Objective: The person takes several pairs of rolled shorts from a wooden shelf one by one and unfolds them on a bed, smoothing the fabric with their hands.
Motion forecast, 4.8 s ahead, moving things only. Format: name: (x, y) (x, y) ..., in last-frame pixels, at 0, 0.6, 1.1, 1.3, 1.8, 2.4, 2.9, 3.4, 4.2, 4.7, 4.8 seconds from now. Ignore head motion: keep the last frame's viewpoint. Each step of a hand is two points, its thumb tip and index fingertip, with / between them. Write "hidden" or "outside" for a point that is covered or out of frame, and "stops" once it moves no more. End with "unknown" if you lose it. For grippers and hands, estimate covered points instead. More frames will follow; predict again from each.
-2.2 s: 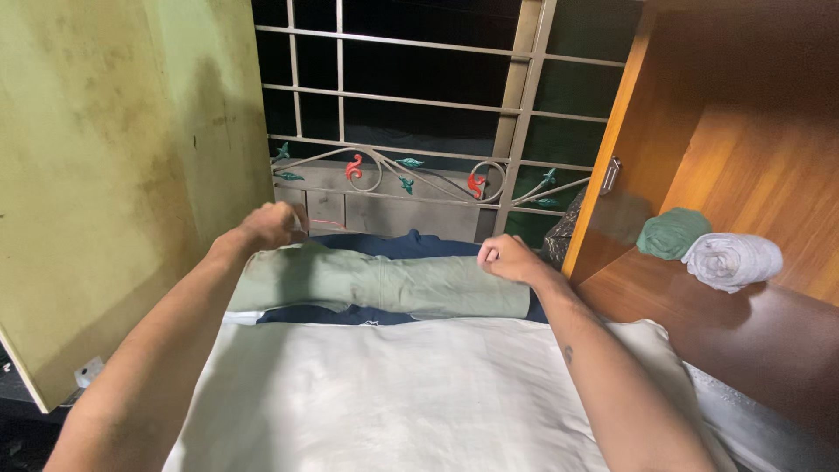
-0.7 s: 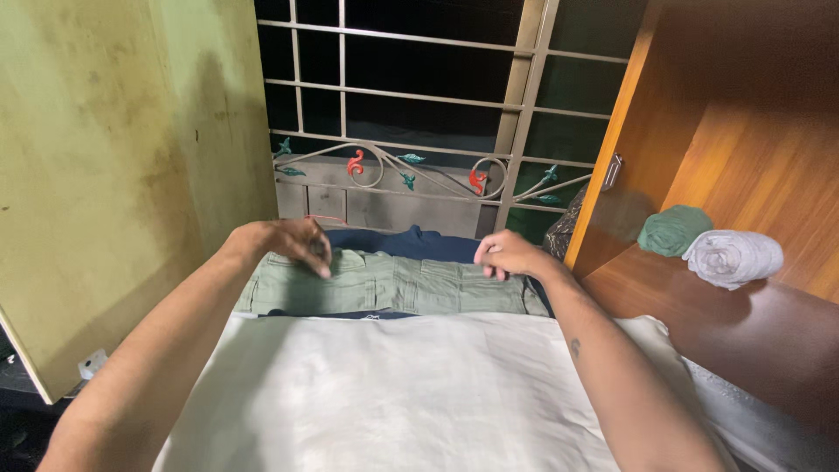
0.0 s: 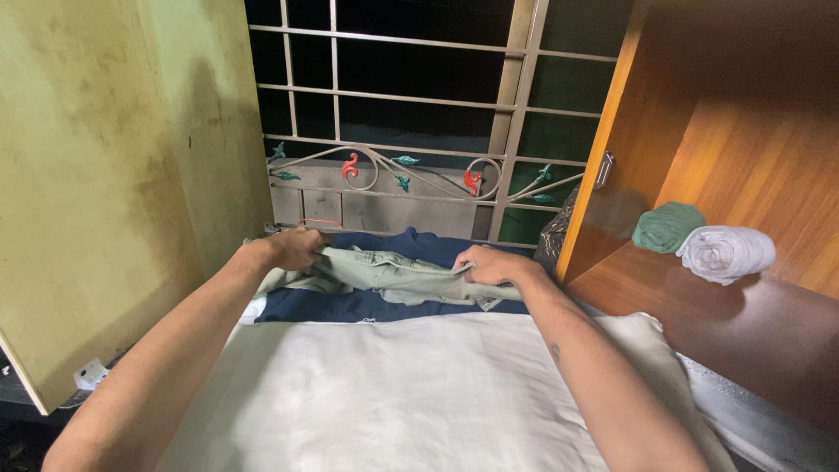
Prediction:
olive green cargo shorts: (389, 275) (393, 266) (392, 270) (393, 263) (392, 263) (394, 254) (395, 243) (385, 133) (396, 198) (398, 177) (396, 167)
left hand: (324, 264)/(333, 249) (320, 220)/(323, 204) (311, 248)/(320, 223) (303, 219)/(315, 206) (311, 246)/(309, 218) (320, 250)/(328, 231) (328, 224)/(322, 223) (335, 115)/(326, 98) (323, 186)/(320, 188) (341, 159)/(346, 155) (333, 139)/(337, 134)
right hand: (466, 284)/(457, 271) (476, 229)/(480, 228) (475, 249)/(474, 226) (486, 236)/(477, 221) (479, 270)/(478, 229) (473, 259)/(483, 231) (467, 247)/(470, 248) (447, 129)/(450, 121) (453, 208)/(476, 202) (455, 163)/(459, 160) (457, 146)/(462, 133)

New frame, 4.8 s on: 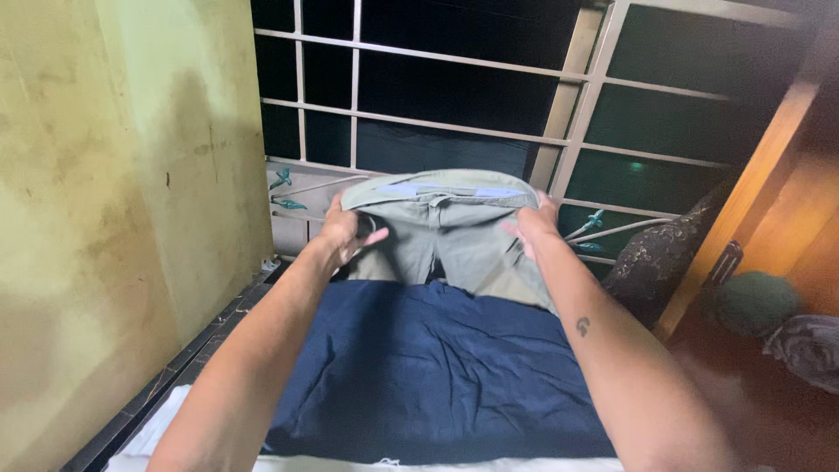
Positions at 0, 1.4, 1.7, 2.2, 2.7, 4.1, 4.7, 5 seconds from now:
olive green cargo shorts: (437, 236) (442, 234) (451, 263) (452, 390) (447, 443) stops
left hand: (357, 198)/(362, 189) (335, 167)/(346, 124) (324, 185)/(351, 171) (291, 399)/(252, 366) (453, 397)/(450, 343) (422, 439)/(390, 394) (423, 450)/(396, 413) (417, 450)/(394, 420)
right hand: (519, 212)/(525, 193) (572, 192)/(575, 171) (589, 220)/(591, 199) (622, 418)/(615, 381) (525, 386)/(534, 366) (510, 466)/(525, 423) outside/(528, 430) outside/(525, 435)

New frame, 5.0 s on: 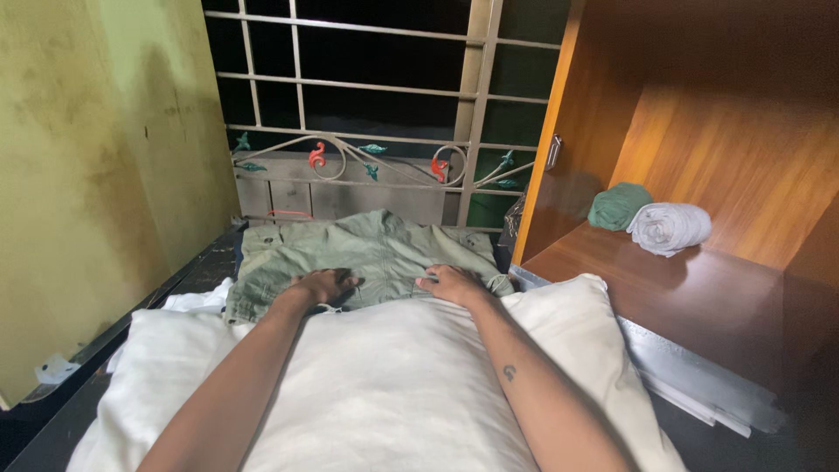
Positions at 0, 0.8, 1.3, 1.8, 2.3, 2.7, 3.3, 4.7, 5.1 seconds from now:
light grey shorts: (670, 228) (670, 228) (670, 228) (670, 228) (670, 234) (637, 243) (639, 237) (538, 158) (419, 204)
left hand: (356, 281)/(344, 276) (518, 292)/(522, 280) (583, 307)/(594, 296) (581, 306)/(592, 300) (581, 303)/(589, 293) (580, 303)/(585, 286) (562, 288)/(576, 267) (525, 105)/(556, 141) (382, 176)/(410, 182)
right hand: (417, 285)/(430, 270) (597, 265)/(601, 263) (648, 276)/(675, 263) (648, 260)/(669, 250) (639, 251)/(661, 260) (601, 254)/(615, 264) (608, 243)/(630, 210) (556, 166)/(591, 126) (434, 171)/(449, 165)

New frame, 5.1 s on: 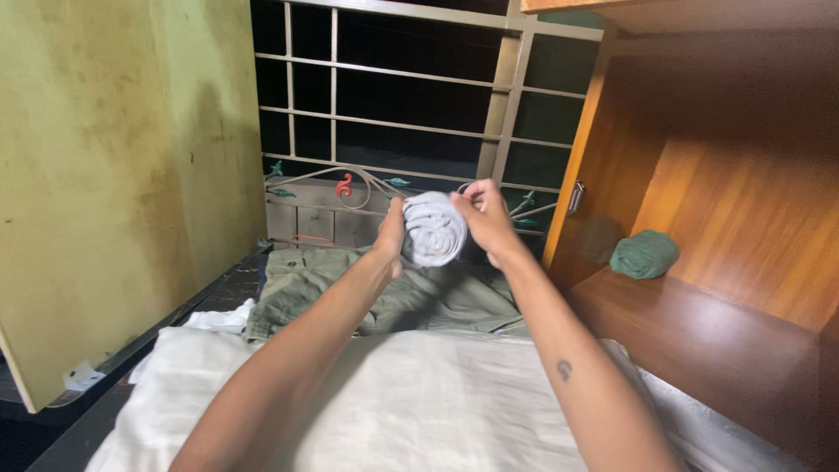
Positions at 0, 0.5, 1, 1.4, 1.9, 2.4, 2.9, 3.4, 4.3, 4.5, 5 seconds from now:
light grey shorts: (431, 229) (399, 259) (382, 272) (390, 277) (394, 275) (410, 273) (417, 273) (415, 269) (414, 259) (418, 263) (422, 264)
left hand: (397, 200)/(425, 208) (368, 234)/(390, 237) (360, 252)/(361, 252) (368, 256)/(360, 259) (371, 258)/(365, 260) (379, 254)/(398, 251) (387, 254)/(387, 245) (367, 258)/(365, 232) (420, 304)/(384, 228) (415, 312)/(387, 235) (390, 277)/(399, 228)
right hand: (448, 198)/(463, 193) (445, 229)/(440, 244) (507, 247)/(464, 269) (461, 248)/(455, 263) (451, 252)/(447, 270) (440, 254)/(412, 274) (434, 259)/(411, 271) (418, 278)/(469, 248) (450, 246)/(434, 249) stops

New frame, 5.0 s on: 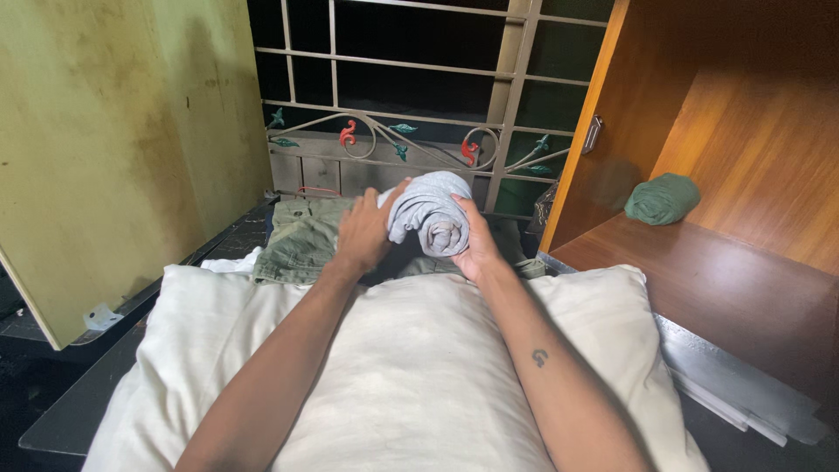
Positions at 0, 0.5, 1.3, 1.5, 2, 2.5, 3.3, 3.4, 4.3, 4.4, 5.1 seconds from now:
light grey shorts: (430, 214) (430, 228) (422, 206) (426, 213) (441, 202) (430, 208) (428, 226) (430, 228) (432, 214) (433, 210) (411, 223)
left hand: (398, 229)/(407, 178) (376, 269)/(374, 206) (416, 242)/(401, 173) (428, 256)/(407, 177) (427, 274)/(400, 185) (365, 232)/(376, 202) (390, 270)/(381, 195) (407, 266)/(392, 181) (411, 272)/(396, 198) (405, 261)/(405, 204) (334, 243)/(346, 200)
right hand: (457, 197)/(436, 202) (438, 225)/(479, 195) (466, 185)/(426, 199) (452, 189)/(424, 196) (481, 182)/(448, 187) (473, 188)/(448, 194) (434, 220)/(474, 199) (431, 220)/(469, 202) (463, 193)/(438, 201) (472, 189)/(443, 196) (437, 227)/(473, 186)

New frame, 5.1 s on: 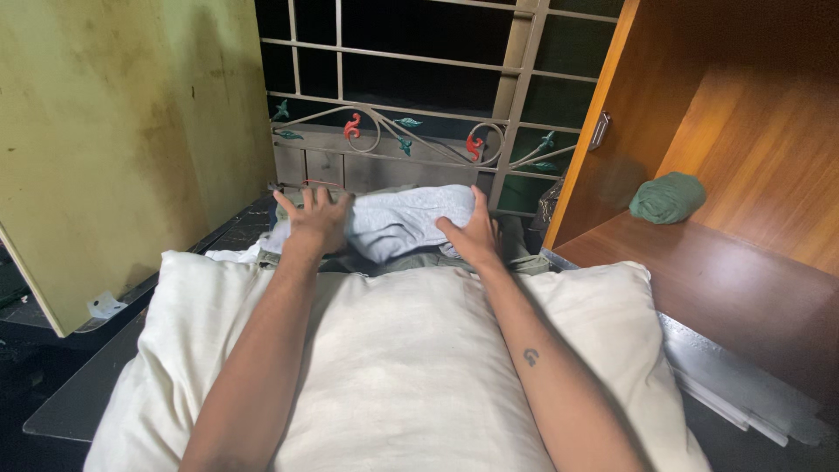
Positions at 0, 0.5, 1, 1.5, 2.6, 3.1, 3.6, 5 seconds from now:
light grey shorts: (413, 219) (422, 219) (408, 204) (415, 209) (423, 237) (413, 218) (409, 208) (421, 233)
left hand: (336, 237)/(348, 195) (415, 265)/(401, 184) (402, 239)/(389, 187) (378, 230)/(391, 190) (439, 259)/(416, 212) (409, 246)/(404, 183) (393, 233)/(400, 174) (427, 243)/(410, 198)
right hand: (439, 224)/(476, 183) (424, 213)/(451, 187) (444, 191)/(424, 194) (452, 192)/(428, 206) (432, 237)/(458, 214) (449, 199)/(444, 207) (442, 210)/(430, 207) (434, 219)/(470, 193)

